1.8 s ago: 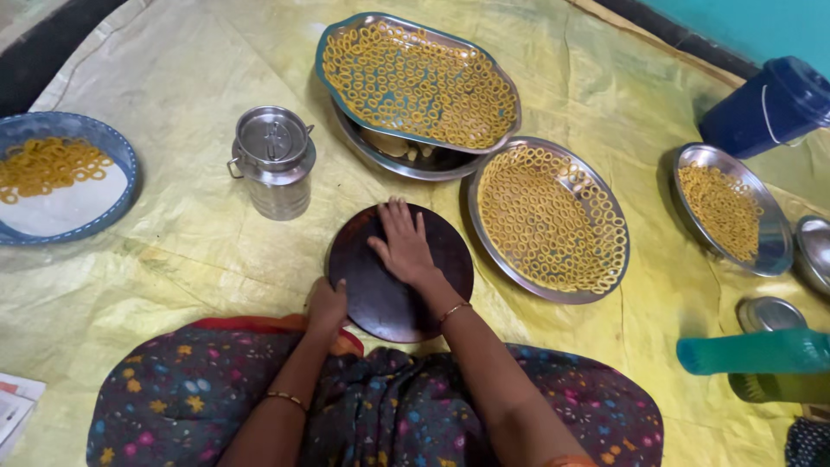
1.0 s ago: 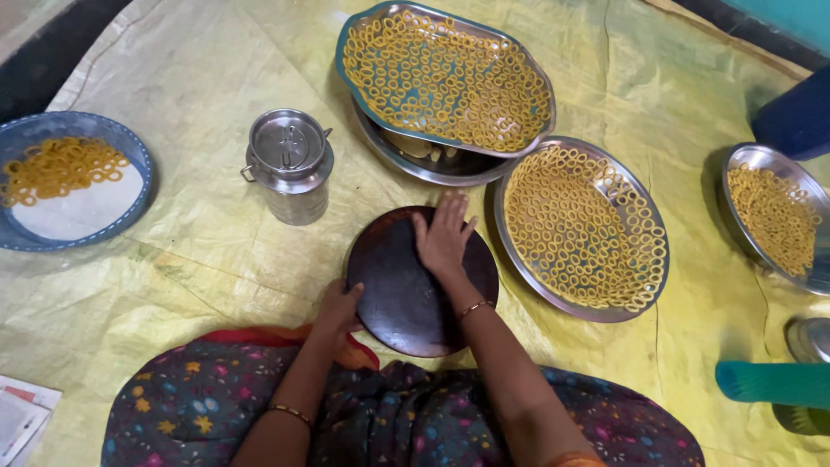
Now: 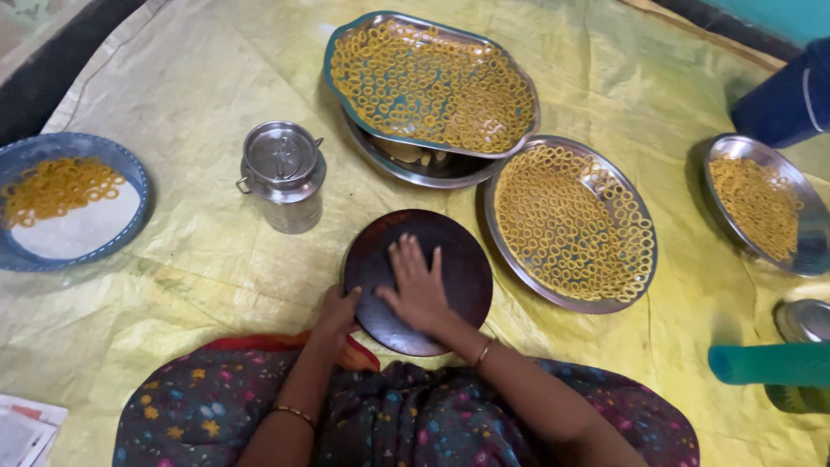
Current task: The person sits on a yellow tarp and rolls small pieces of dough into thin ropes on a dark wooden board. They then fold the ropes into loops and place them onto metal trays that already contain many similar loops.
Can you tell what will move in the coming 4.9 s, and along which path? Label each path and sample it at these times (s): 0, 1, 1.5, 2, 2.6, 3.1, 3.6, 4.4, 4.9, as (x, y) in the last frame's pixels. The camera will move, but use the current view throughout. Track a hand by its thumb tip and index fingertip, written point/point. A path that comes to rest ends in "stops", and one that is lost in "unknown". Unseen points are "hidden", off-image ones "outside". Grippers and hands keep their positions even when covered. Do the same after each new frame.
left hand: (359, 289)/(356, 287) (364, 306)/(343, 290) (384, 299)/(370, 279) (447, 282)/(431, 240) (465, 320)/(461, 271) (469, 269)/(457, 226) (472, 266)/(464, 224) (479, 266)/(472, 225) (489, 351)/(491, 298)
right hand: (376, 289)/(395, 243) (411, 404)/(400, 400) (430, 383)/(408, 375) (520, 277)/(508, 266) (494, 272)/(484, 261) (503, 265)/(503, 250) (496, 271)/(498, 255) (497, 267)/(501, 242) (496, 270)/(499, 244)

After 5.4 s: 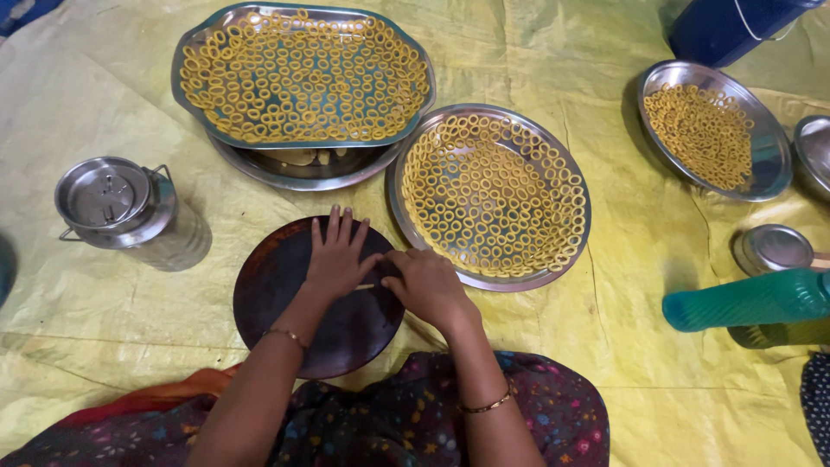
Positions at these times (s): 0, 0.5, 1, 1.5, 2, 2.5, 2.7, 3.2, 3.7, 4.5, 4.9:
yellow dough rope: (359, 288) (313, 323) (311, 318) (314, 327) (317, 336) (343, 293) (354, 323) (337, 288) (345, 326) (344, 324) (327, 284)
left hand: (381, 257)/(365, 217) (387, 324)/(375, 276) (391, 323)/(379, 276) (377, 273)/(354, 226) (390, 369)/(384, 310) (359, 253)/(337, 215) (371, 326)/(357, 274) (354, 248)/(323, 211) (363, 351)/(340, 297) (360, 352)/(342, 295) (340, 247)/(311, 211)
right hand: (384, 283)/(388, 258) (378, 286)/(380, 263) (378, 289)/(382, 266) (371, 290)/(375, 273) stops

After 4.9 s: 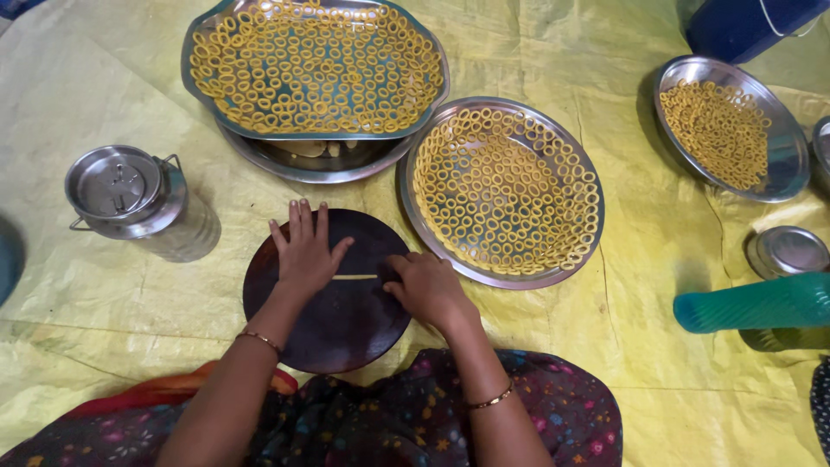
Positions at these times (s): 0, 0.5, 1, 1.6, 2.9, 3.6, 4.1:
yellow dough rope: (338, 278) (345, 325) (349, 289) (340, 281) (332, 310) (335, 298) (330, 274)
left hand: (351, 241)/(323, 203) (363, 354)/(343, 295) (353, 276)/(333, 230) (353, 248)/(318, 207) (406, 343)/(404, 287) (413, 315)/(408, 266) (411, 247)/(398, 202)
right hand: (386, 287)/(388, 263) (382, 287)/(387, 261) (382, 287)/(386, 261) (384, 287)/(386, 261) (395, 273)/(400, 251) (411, 265)/(417, 238) (406, 269)/(412, 255)

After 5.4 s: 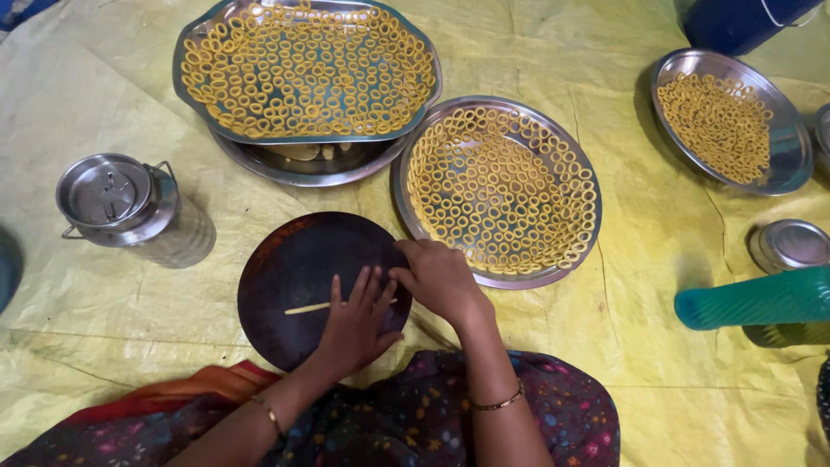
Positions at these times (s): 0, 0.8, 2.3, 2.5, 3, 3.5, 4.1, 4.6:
yellow dough rope: (327, 306) (340, 307) (364, 285) (359, 310) (335, 286) (340, 332) (329, 290) (330, 326)
left hand: (400, 334)/(391, 280) (383, 338)/(372, 279) (375, 265)/(359, 220) (379, 323)/(363, 270) (351, 246)/(330, 206) (343, 359)/(333, 298) (339, 264)/(323, 218) (371, 355)/(370, 303)
right hand: (393, 271)/(400, 244) (391, 276)/(398, 248) (387, 276)/(394, 249) stops

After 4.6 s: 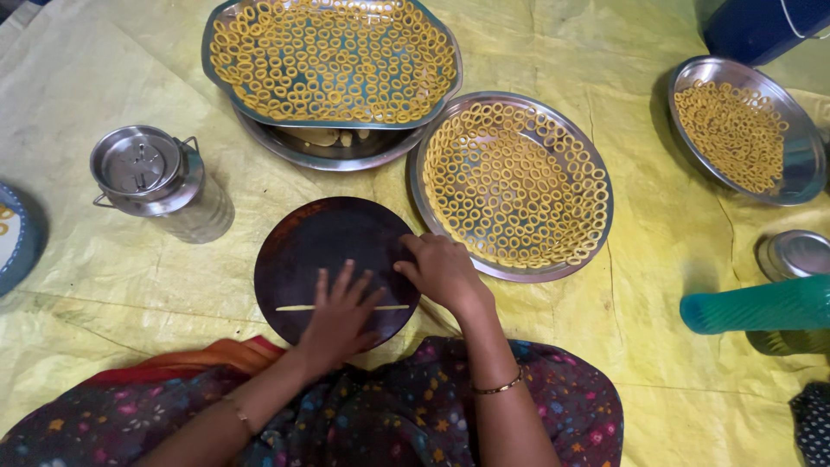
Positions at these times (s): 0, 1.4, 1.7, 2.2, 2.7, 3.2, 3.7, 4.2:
yellow dough rope: (342, 307) (341, 270) (338, 262) (356, 295) (339, 261) (336, 289) (332, 264) (330, 306)
left hand: (380, 338)/(382, 288) (342, 251)/(314, 211) (342, 244)/(320, 202) (363, 327)/(350, 274) (338, 248)/(317, 205) (341, 302)/(324, 252) (331, 241)/(305, 204) (334, 330)/(320, 279)

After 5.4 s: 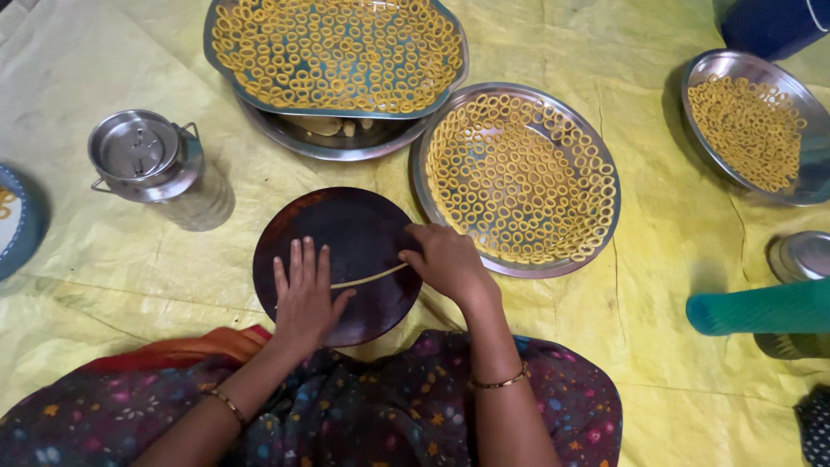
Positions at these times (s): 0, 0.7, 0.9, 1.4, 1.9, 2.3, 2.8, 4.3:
yellow dough rope: (341, 285) (341, 269) (346, 289) (343, 259) (349, 283) (341, 258) (360, 281) (347, 298)
left hand: (354, 291)/(323, 245) (386, 251)/(366, 208) (394, 303)/(384, 254) (393, 232)/(374, 189) (404, 290)/(390, 241) (418, 230)/(399, 189) (436, 294)/(427, 251) (426, 309)/(416, 259)
right hand: (403, 254)/(409, 230) (408, 252)/(419, 232) (408, 249)/(418, 226) (413, 249)/(424, 229) (410, 251)/(419, 225) (421, 247)/(430, 232) (420, 249)/(427, 226) (408, 253)/(414, 230)

